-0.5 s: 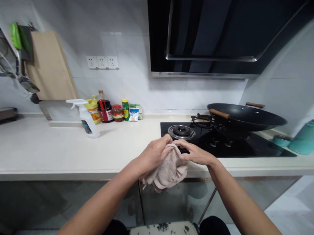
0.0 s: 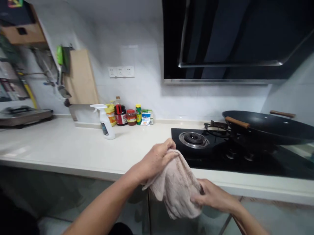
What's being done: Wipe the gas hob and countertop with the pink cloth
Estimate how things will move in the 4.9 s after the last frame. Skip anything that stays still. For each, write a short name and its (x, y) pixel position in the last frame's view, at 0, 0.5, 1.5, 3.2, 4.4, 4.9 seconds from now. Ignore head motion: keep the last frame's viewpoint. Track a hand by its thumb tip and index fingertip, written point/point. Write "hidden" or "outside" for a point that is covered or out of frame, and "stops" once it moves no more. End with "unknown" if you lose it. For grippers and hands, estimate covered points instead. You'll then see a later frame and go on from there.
pink cloth: (177, 185) (170, 185) hidden (105, 164) (117, 175) (150, 180)
left hand: (177, 153)/(174, 153) (143, 149)/(140, 150) unknown
right hand: (191, 199)/(188, 195) (192, 179)/(187, 177) (208, 167)/(206, 166) stops

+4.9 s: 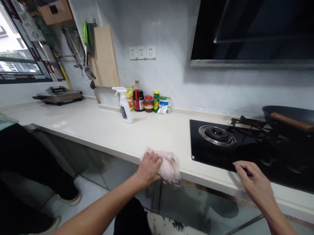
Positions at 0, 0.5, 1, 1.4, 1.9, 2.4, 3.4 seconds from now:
pink cloth: (164, 166) (201, 171) (181, 169) (247, 186) outside outside (244, 141)
left hand: (161, 174)/(162, 159) (199, 182)/(204, 170) (159, 143)/(158, 141) (159, 145)/(156, 144) stops
right hand: (237, 167)/(234, 167) (200, 182)/(202, 167) (170, 170)/(169, 157) (236, 193)/(234, 177) outside (313, 167)/(311, 163) (234, 137)/(233, 137)

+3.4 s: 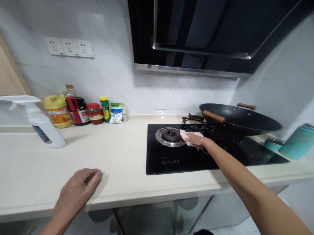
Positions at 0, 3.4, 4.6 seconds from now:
pink cloth: (192, 139) hidden (144, 157)
left hand: (100, 174)/(99, 176) (96, 178)/(97, 177) (93, 178)/(98, 178)

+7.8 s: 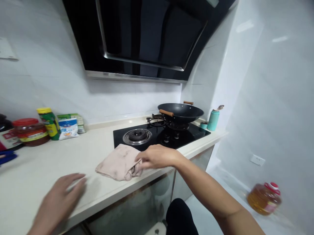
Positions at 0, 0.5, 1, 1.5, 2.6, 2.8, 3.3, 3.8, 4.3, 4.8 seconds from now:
pink cloth: (120, 163) (124, 159) (122, 169) (111, 173) (113, 135) (109, 135) (101, 140) (100, 168) (89, 159) (63, 155)
left hand: (93, 174)/(93, 173) (147, 154)/(141, 146) (141, 174)/(138, 161) (127, 174)/(124, 159) (120, 132)/(118, 130) (116, 132)/(114, 130) (110, 137)/(107, 134) (110, 170)/(111, 158) (99, 158)/(97, 151) (71, 151)/(66, 149)
right hand: (138, 169)/(135, 162) (157, 150)/(156, 146) (157, 151)/(157, 147) (157, 152)/(156, 151) (128, 160)/(123, 157) stops

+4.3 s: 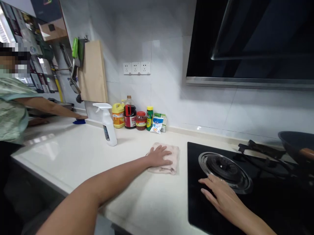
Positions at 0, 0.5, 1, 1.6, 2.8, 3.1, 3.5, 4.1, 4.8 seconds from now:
pink cloth: (164, 159) (150, 141) (138, 146) (114, 190) (159, 156) (182, 162) (188, 149) (230, 151) (267, 185)
left hand: (172, 164)/(171, 153) (155, 141)/(152, 136) (147, 145)/(144, 139) (123, 193)/(128, 175) (166, 154)/(165, 149) (193, 163)/(191, 157) (198, 148)/(196, 143) (250, 159)/(239, 149) (311, 212)/(290, 188)
right hand: (203, 189)/(199, 183) (205, 191)/(199, 182) (204, 189)/(200, 182) (205, 188)/(200, 182) (205, 189)/(201, 187) (205, 189)/(201, 188) (205, 197)/(199, 185) (198, 197)/(195, 179) (194, 199)/(187, 176)

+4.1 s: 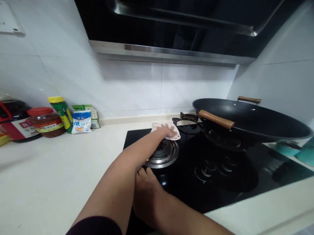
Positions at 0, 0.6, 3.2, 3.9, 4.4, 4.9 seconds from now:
pink cloth: (166, 131) (187, 151) (164, 131) (133, 142) (126, 208) outside
left hand: (179, 133)/(173, 126) (208, 161)/(200, 146) (169, 132)/(169, 126) (140, 142)/(140, 135) (143, 218)/(144, 182) outside
right hand: (129, 201)/(127, 180) (109, 221)/(107, 188) (110, 221)/(104, 193) (112, 215)/(116, 204) (133, 179)/(138, 186) outside/(146, 231)

